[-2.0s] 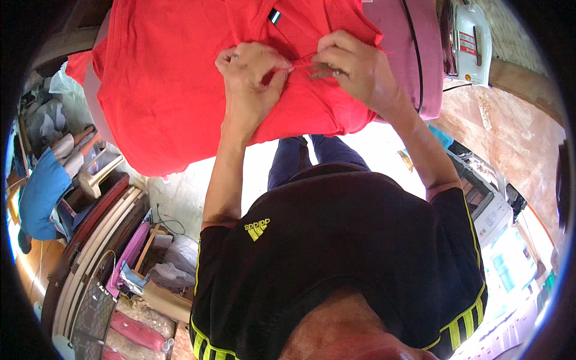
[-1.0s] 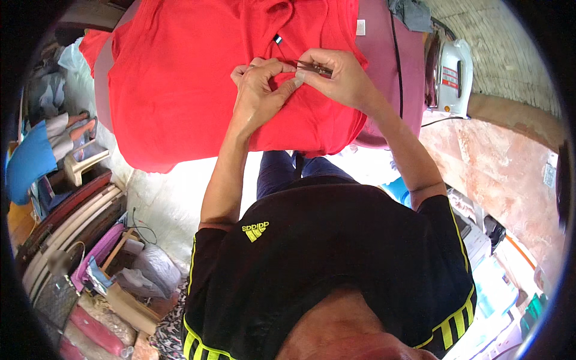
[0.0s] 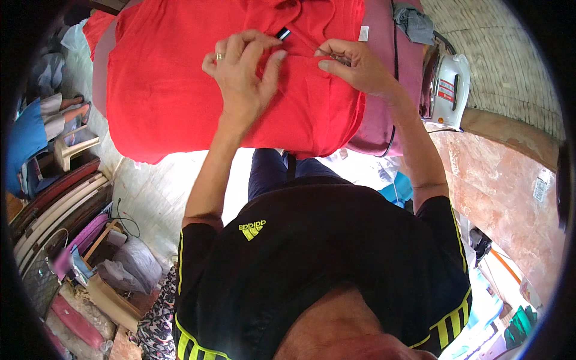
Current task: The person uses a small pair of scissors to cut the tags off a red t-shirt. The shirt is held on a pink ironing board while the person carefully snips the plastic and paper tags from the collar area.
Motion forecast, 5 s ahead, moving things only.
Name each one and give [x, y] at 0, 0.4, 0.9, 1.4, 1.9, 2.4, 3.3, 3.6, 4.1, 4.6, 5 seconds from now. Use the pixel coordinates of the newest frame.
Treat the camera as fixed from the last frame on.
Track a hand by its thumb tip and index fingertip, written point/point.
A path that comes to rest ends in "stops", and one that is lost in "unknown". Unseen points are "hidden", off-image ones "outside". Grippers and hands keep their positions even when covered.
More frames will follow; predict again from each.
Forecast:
small metal thread snips: [338, 58] [350, 56] [329, 53] [334, 70] [338, 85] [340, 98] [374, 115] [394, 112] [364, 113] [351, 89] [387, 126]
red t-shirt: [232, 76] [221, 76] [237, 53] [217, 53] [239, 49] [256, 54] [285, 59] [285, 59] [292, 53] [296, 47] [302, 58]
left hand: [279, 53]/[276, 43] [333, 102]/[330, 81] [249, 98]/[245, 94] [269, 103]/[259, 99] [242, 99]/[242, 88] [309, 75]/[318, 67] [344, 102]/[361, 89] [346, 101]/[357, 87] [356, 76]/[348, 77] [362, 78]/[353, 79] [399, 44]/[410, 41]
right hand: [318, 66]/[314, 59] [331, 69]/[327, 60] [305, 50]/[309, 34] outside outside [336, 95]/[344, 87] [365, 107]/[361, 105] [386, 104]/[375, 106] [361, 117]/[365, 111] [349, 97]/[356, 91] [374, 115]/[379, 106]

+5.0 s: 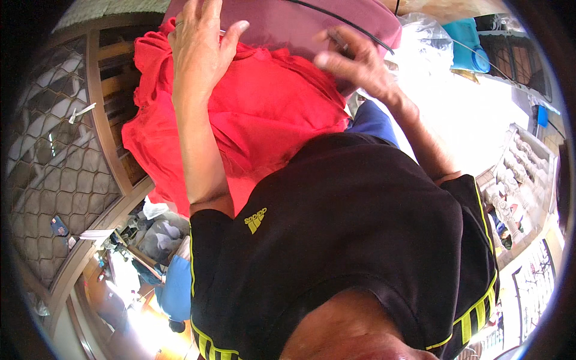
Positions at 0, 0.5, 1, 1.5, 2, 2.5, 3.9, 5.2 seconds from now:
small metal thread snips: [339, 42] [311, 33] [239, 50] [279, 60] [261, 47] [258, 92] [258, 55] [278, 69]
red t-shirt: [225, 121] [222, 119] [209, 125] [210, 132] [216, 142] [216, 148] [215, 142] [220, 147]
left hand: [228, 14]/outside [253, 71]/[239, 64] [241, 103]/[230, 89] [267, 101]/[256, 91] [259, 88]/[241, 87] [240, 89]/[240, 88] [273, 99]/[256, 93] [266, 97]/[266, 98]
right hand: [317, 56]/[313, 41] [291, 44]/[284, 35] [240, 59]/[227, 60] [268, 72]/[257, 62] [252, 64]/[241, 54] [266, 98]/[258, 83] [252, 71]/[243, 71] [280, 79]/[259, 68]

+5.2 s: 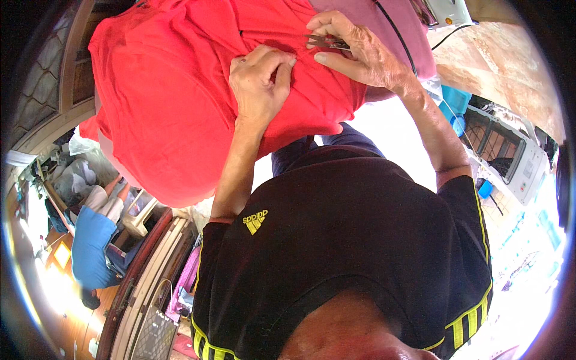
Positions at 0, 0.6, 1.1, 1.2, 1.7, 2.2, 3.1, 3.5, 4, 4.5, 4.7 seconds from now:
small metal thread snips: [328, 42] [303, 56] [317, 43] [317, 46] [329, 30] [304, 48] [308, 50] [305, 52] [311, 57] [311, 59] [307, 62]
left hand: [290, 60]/[290, 60] [286, 56]/[284, 55] [293, 68]/[286, 54] [293, 65]/[288, 54] [293, 59]/[287, 53] [296, 61]/[290, 54] [282, 56]/[279, 58] [285, 59]/[279, 57] [292, 69]/[284, 70] [293, 74]/[290, 82] [294, 74]/[292, 81]
right hand: [321, 52]/[311, 29] [310, 61]/[309, 48] [310, 50]/[300, 31] [307, 54]/[299, 36] [307, 42]/[307, 29] [313, 52]/[313, 41] [312, 54]/[307, 45] [311, 52]/[312, 46] [317, 61]/[312, 52] stops

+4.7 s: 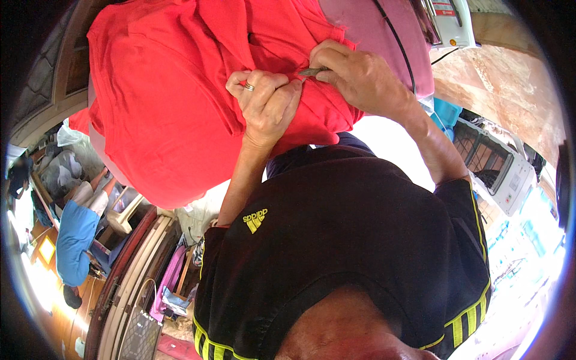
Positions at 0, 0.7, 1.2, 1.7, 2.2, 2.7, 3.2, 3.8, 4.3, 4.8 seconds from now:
small metal thread snips: [312, 72] [334, 77] [332, 59] [314, 26] [331, 41] [335, 54] [322, 46] [321, 47] [304, 52] [301, 49]
left hand: [298, 83]/[297, 90] [294, 81]/[288, 85] [294, 77]/[288, 69] [291, 61]/[289, 52] [280, 53]/[283, 54] [282, 50]/[285, 49] [296, 60]/[292, 52] [288, 61]/[291, 51] [291, 65]/[290, 53] [275, 52]/[279, 52]
right hand: [321, 75]/[320, 66] [330, 73]/[323, 67] [322, 64]/[314, 53] [292, 35]/[292, 28] [310, 47]/[306, 32] [315, 61]/[314, 53] [311, 53]/[314, 36] [315, 57]/[320, 45] [304, 61]/[311, 50] [305, 56]/[304, 47]

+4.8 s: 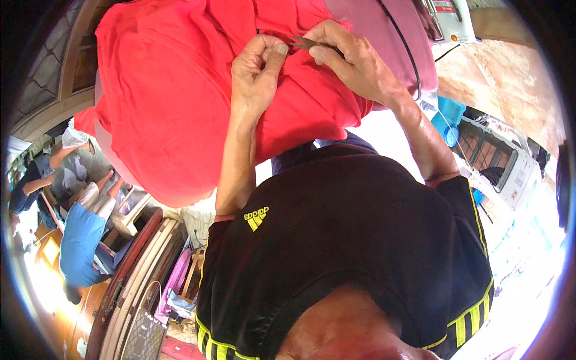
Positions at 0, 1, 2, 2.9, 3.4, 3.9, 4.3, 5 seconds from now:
small metal thread snips: [308, 44] [344, 83] [366, 47] [336, 38] [369, 44] [352, 31] [360, 24] [340, 27]
red t-shirt: [216, 86] [219, 79] [248, 70] [247, 62] [256, 64] [244, 56] [246, 54] [239, 59]
left hand: [282, 48]/[286, 48] [260, 91]/[260, 82] [327, 46]/[332, 34] [320, 31]/[324, 27] outside [326, 36]/[325, 17] [338, 33]/[335, 21] [326, 18]/[327, 21]
right hand: [312, 51]/[310, 42] [313, 88]/[310, 74] [338, 58]/[352, 35] [335, 48]/[345, 40] [360, 49]/[360, 40] [337, 28]/[339, 23] [343, 22]/[340, 26] [345, 34]/[350, 25]

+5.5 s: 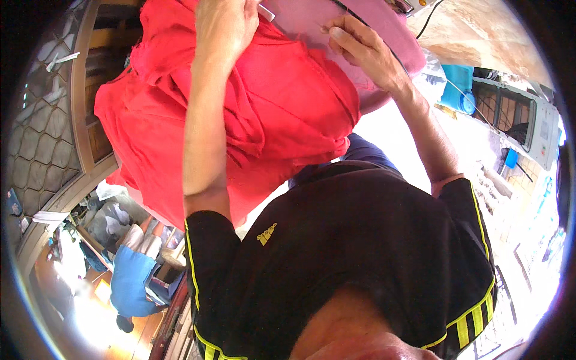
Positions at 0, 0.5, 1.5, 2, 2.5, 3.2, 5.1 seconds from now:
small metal thread snips: [329, 30] [321, 33] [312, 67] [300, 56] [286, 71] [289, 73] [297, 48]
red t-shirt: [229, 115] [216, 102] [215, 134] [218, 132] [219, 129] [219, 129] [217, 118]
left hand: [266, 0]/outside [285, 59]/[278, 49] [271, 92]/[269, 91] [275, 79]/[271, 73] [263, 76]/[263, 72] [263, 77]/[263, 73] [329, 122]/[333, 112]
right hand: [331, 36]/[325, 31] [309, 49]/[291, 33] [308, 68]/[296, 64] [305, 64]/[294, 52] [296, 73]/[292, 64] [296, 76]/[291, 66] [296, 60]/[273, 44]

